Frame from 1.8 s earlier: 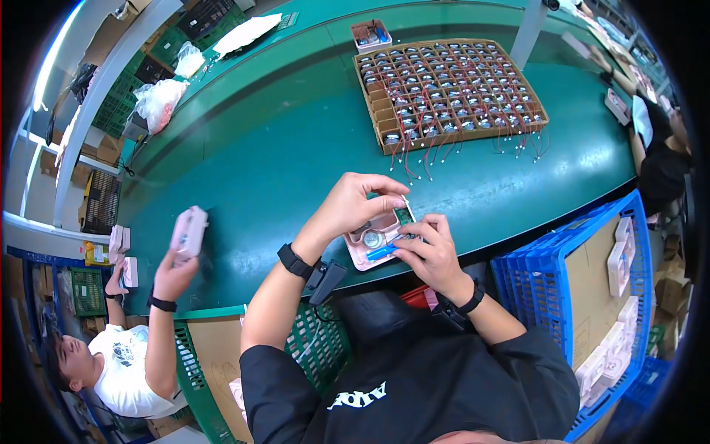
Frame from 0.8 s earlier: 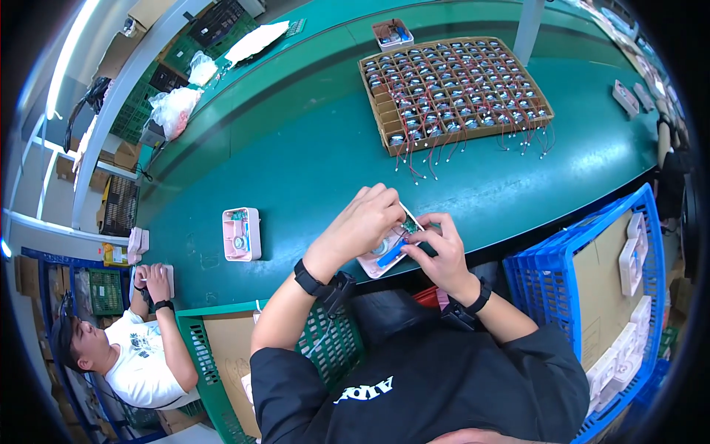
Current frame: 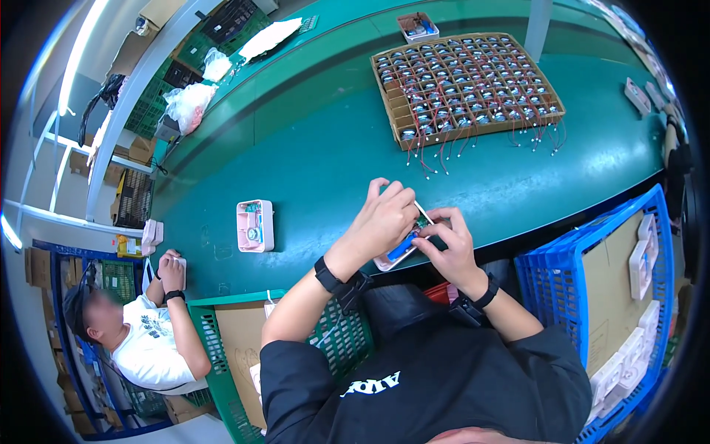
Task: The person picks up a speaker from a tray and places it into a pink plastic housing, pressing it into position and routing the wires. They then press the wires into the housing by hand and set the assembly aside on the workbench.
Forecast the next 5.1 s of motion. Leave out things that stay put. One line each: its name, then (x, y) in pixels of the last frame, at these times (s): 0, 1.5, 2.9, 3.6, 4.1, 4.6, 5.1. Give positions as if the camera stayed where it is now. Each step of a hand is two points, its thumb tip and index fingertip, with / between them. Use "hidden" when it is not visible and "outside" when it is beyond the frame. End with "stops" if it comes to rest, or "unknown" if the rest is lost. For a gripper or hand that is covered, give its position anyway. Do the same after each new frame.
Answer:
pink plastic housing: (397, 238) (415, 243) (423, 252) (447, 257) (432, 222) (353, 267) (366, 207)
left hand: (412, 220)/(411, 218) (413, 227)/(410, 226) (409, 230)/(406, 226) (397, 229)/(402, 224) (410, 233)/(416, 222) (421, 229)/(421, 219) (385, 243)/(381, 240)
right hand: (414, 242)/(424, 234) (416, 239)/(422, 233) (413, 240)/(421, 235) (409, 238)/(417, 232) (411, 239)/(419, 234) (432, 231)/(437, 227) (434, 232)/(440, 219)

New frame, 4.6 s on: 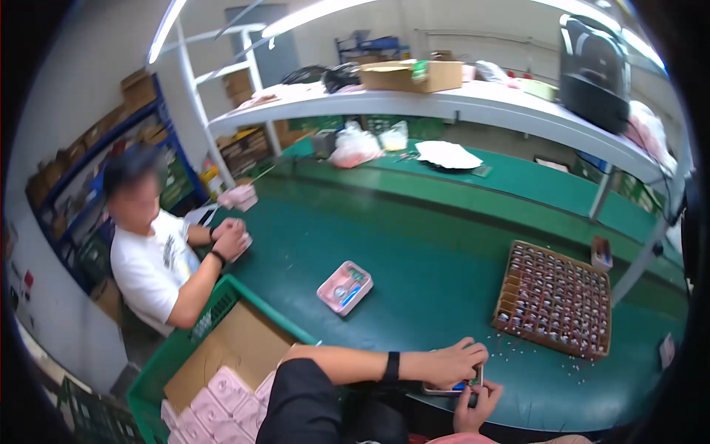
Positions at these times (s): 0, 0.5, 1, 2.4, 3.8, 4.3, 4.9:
pink plastic housing: (455, 377) (470, 347) (491, 230) stops
pink plastic housing: (345, 287) (345, 287) (345, 287) (346, 281) (464, 354) stops
small round speaker with wires: hidden hidden hidden (492, 394) (471, 324) (458, 346) (459, 346)
left hand: (459, 383)/(464, 376) (426, 376)/(425, 372) (485, 307)/(500, 297) (352, 303)/(346, 297) (466, 332)/(466, 323) (451, 350)/(451, 341) (450, 349)/(451, 342)
right hand: (463, 390)/(469, 388) (469, 390)/(480, 383) (456, 383)/(468, 379) (497, 388)/(492, 379) (467, 350)/(496, 319) (449, 376)/(487, 340) (448, 375)/(485, 341)

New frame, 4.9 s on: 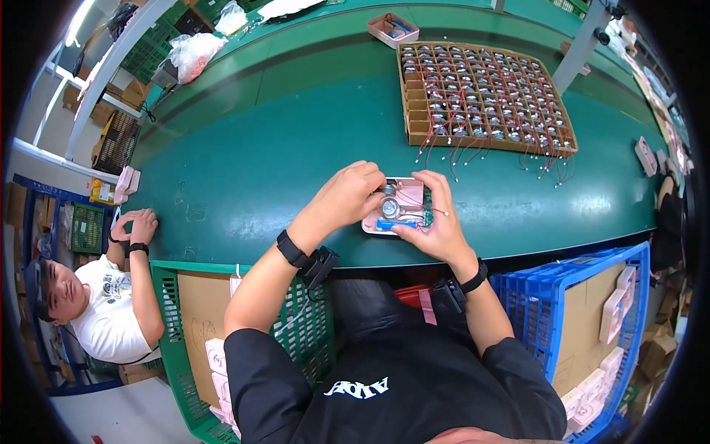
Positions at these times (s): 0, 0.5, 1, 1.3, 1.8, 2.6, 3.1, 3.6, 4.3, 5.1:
pink plastic housing: (396, 206) (398, 209) (395, 206) (398, 206) (403, 208) (405, 204) (404, 205) (402, 209) (404, 215) (410, 228)
left hand: (380, 197)/(377, 188) (380, 195)/(383, 184) (379, 198)/(386, 188) (382, 200)/(388, 189) (417, 207)/(429, 195) (422, 203)/(427, 196) (423, 208)/(423, 204) (415, 219)/(413, 214) (434, 210)/(432, 206) (435, 207)/(435, 201)
right hand: (393, 229)/(415, 172) (395, 227)/(420, 168) (398, 229)/(420, 170) (394, 232)/(419, 168) (404, 242)/(433, 188) (405, 243)/(416, 219) (405, 243)/(416, 220) (405, 242)/(416, 222) (425, 228)/(431, 210) (430, 231)/(437, 212)

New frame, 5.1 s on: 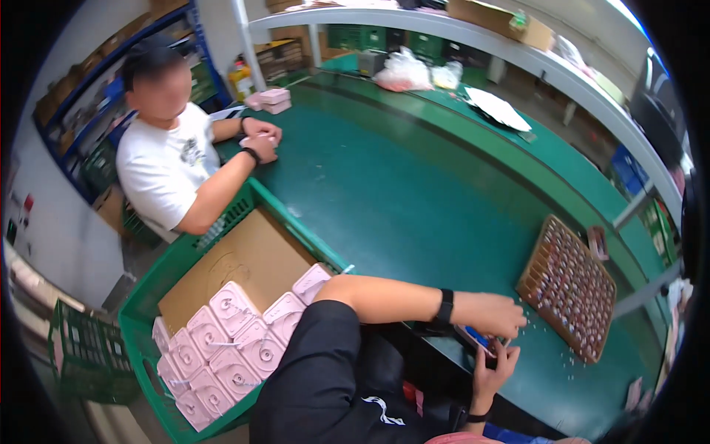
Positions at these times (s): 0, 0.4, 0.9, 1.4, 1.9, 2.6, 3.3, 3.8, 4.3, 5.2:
pink plastic housing: (486, 336) (482, 318) (484, 324) stops
left hand: (497, 335)/(499, 332) (490, 313)/(488, 310) (503, 318)/(511, 318) (503, 329)/(512, 325) (496, 333)/(499, 330) (479, 337)/(487, 336) (475, 338)/(480, 337) (475, 340)/(483, 339) (477, 338)/(485, 338) (478, 347)/(484, 344)
right hand: (479, 349)/(494, 339) (469, 344)/(486, 334) (465, 351)/(483, 340) stops

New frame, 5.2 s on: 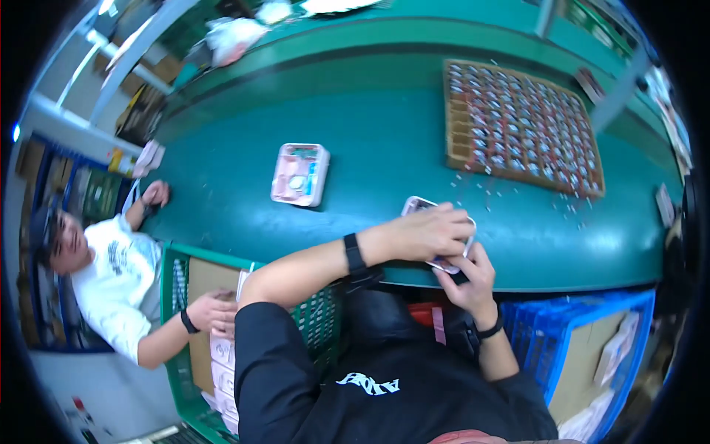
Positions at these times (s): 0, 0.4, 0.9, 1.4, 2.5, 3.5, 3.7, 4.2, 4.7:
pink plastic housing: (438, 233) (437, 234) (448, 236) (442, 240) (445, 252) (425, 101) (426, 57) stops
pink plastic housing: (300, 174) (300, 174) (300, 174) (300, 174) (300, 174) (300, 174) (300, 174) (306, 160) (392, 210)
left hand: (448, 259)/(452, 253) (444, 257)/(446, 250) (438, 255)/(442, 251) (434, 251)/(446, 251) (425, 270)/(430, 256) (407, 121)/(407, 101) (379, 142)/(370, 124) (318, 179)/(318, 166) (385, 247)/(392, 244)
right hand: (436, 274)/(441, 262) (437, 269)/(445, 255) (433, 274)/(441, 260) (436, 273)/(443, 259) outside (589, 353)/(590, 338) (606, 344)/(610, 339) (602, 361)/(604, 361) (609, 312)/(617, 298)

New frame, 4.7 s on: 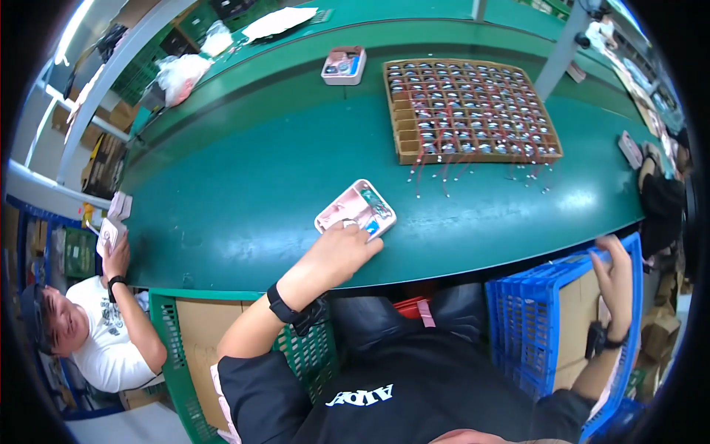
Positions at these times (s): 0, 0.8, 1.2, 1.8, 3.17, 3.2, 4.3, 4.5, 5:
pink plastic housing: (356, 214) (404, 216) (400, 218) (401, 217) (393, 228) (394, 227) (411, 220) (414, 218) (406, 221)
small round speaker with wires: hidden (448, 137) (442, 112) (444, 112) (405, 206) (404, 206) (412, 206) (403, 208) (379, 204)
left hand: (357, 251)/(364, 246) (391, 250)/(401, 246) (397, 243)/(397, 231) (393, 239)/(393, 228) (400, 223)/(393, 210) (399, 224)/(392, 212) (402, 215)/(403, 206) (400, 215)/(398, 204) (377, 211)/(371, 204)
right hand: (596, 263)/(601, 247) (447, 129)/(443, 126) (454, 103)/(457, 101) (452, 100)/(455, 93) (414, 210)/(412, 193) (412, 213)/(410, 196) (423, 190)/(413, 187) (423, 188)/(416, 184) (417, 247)/(408, 186)

